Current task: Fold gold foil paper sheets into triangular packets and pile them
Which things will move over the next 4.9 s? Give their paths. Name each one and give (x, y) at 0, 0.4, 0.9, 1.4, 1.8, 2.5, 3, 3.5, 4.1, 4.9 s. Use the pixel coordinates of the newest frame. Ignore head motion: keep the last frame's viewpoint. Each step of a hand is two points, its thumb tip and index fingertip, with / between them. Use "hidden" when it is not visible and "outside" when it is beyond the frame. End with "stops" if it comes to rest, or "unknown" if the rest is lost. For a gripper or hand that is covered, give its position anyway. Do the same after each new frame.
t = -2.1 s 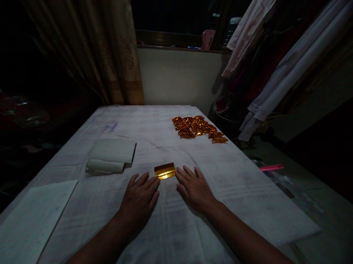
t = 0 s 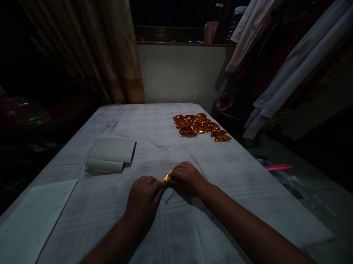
gold foil paper sheet: (167, 183) (167, 186) (165, 186) (164, 187) (163, 188) (165, 187) (164, 186) (160, 185) (160, 181) (164, 181)
left hand: (162, 189)/(162, 191) (156, 187)/(156, 191) (155, 184)/(152, 193) (155, 184)/(152, 190) (155, 184)/(152, 180) (157, 186)/(157, 190) (150, 193)/(159, 188) (149, 188)/(152, 186) (149, 178)/(151, 180) (153, 174)/(157, 169)
right hand: (171, 181)/(171, 180) (173, 176)/(172, 176) (171, 175)/(173, 177) (172, 174)/(173, 173) (162, 181)/(167, 159) (172, 174)/(176, 158) (173, 173)/(175, 159) (171, 181)/(167, 174) (171, 177)/(167, 171) (173, 178)/(173, 179)

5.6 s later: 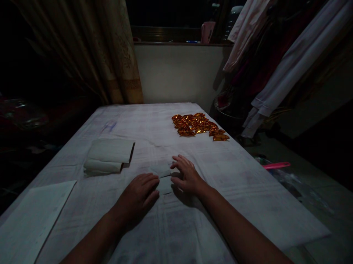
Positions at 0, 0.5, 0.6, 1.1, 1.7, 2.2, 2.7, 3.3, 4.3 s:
gold foil paper sheet: (163, 180) (160, 180) (160, 180) (159, 176) stops
left hand: (156, 192)/(160, 183) (158, 193)/(158, 186) (157, 191)/(158, 186) (153, 183)/(154, 186) (152, 187)/(159, 180) (155, 190)/(161, 180) (155, 193)/(162, 180) (154, 193)/(163, 180) (155, 197)/(160, 184)
right hand: (173, 181)/(169, 171) (166, 194)/(162, 182) (165, 198)/(161, 183) (166, 180)/(165, 180) (166, 176)/(167, 176) (166, 173)/(167, 176) (166, 174)/(167, 176) (165, 176)/(164, 175) (163, 193)/(161, 176)

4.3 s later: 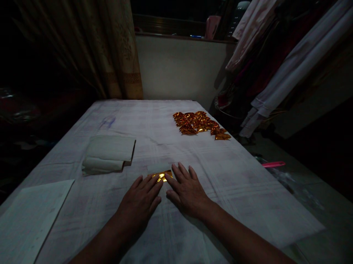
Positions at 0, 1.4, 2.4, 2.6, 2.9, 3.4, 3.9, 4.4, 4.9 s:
left hand: (159, 196)/(164, 183) (144, 194)/(152, 183) (163, 185)/(163, 185) (163, 184)/(162, 185) (159, 185)/(159, 184) (159, 181)/(157, 185) (159, 179)/(156, 185) stops
right hand: (166, 192)/(164, 175) (169, 195)/(166, 176) (170, 187)/(163, 182) (166, 186)/(162, 182) (166, 183)/(164, 183) (164, 179)/(166, 182) (165, 177)/(168, 181) (170, 179)/(167, 179) (168, 179)/(168, 180)

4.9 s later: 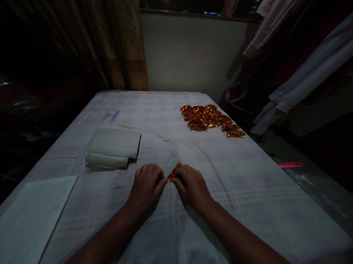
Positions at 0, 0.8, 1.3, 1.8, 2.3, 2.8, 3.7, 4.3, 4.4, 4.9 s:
left hand: (164, 179)/(161, 182) (168, 189)/(176, 182) (167, 184)/(167, 183) (164, 179)/(167, 181) (157, 185)/(167, 178) (160, 190)/(168, 180) (164, 193)/(173, 179) stops
right hand: (175, 178)/(175, 180) (182, 178)/(179, 178) (189, 179)/(181, 172) (185, 180)/(176, 172) (172, 179)/(170, 178) (172, 181)/(171, 178) (174, 174)/(174, 176) stops

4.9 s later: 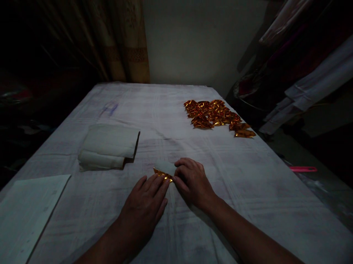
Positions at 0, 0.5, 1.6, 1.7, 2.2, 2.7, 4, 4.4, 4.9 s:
left hand: (163, 196)/(171, 181) (164, 195)/(170, 182) (161, 198)/(170, 189) (161, 198)/(169, 190) (164, 193)/(169, 189) (155, 176)/(159, 170) (158, 177)/(158, 179) (157, 173)/(158, 173) (161, 184)/(169, 178)
right hand: (174, 177)/(175, 178) (176, 176)/(174, 177) (172, 176)/(172, 175) (170, 176)/(172, 175) (172, 183)/(167, 180) (173, 186)/(166, 179) (174, 175)/(172, 176) (175, 171)/(175, 173) (176, 173)/(173, 173)

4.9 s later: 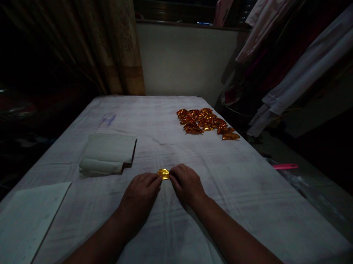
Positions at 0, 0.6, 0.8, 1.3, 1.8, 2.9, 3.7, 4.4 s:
gold foil paper sheet: (164, 174) (163, 175) (164, 175) (165, 175) (163, 177) (162, 177) (167, 183) (166, 181)
left hand: (158, 185)/(165, 179) (155, 192)/(163, 182) (156, 192)/(162, 182) (163, 196)/(164, 180) (151, 198)/(156, 183) (149, 192)/(154, 184) (156, 186)/(163, 182) (167, 196)/(171, 193)
right hand: (172, 175)/(169, 176) (168, 197)/(163, 178) (172, 196)/(167, 177) (171, 196)/(168, 177) (174, 193)/(170, 177) (175, 191)/(169, 174) (178, 179)/(170, 172) (181, 187)/(169, 182)

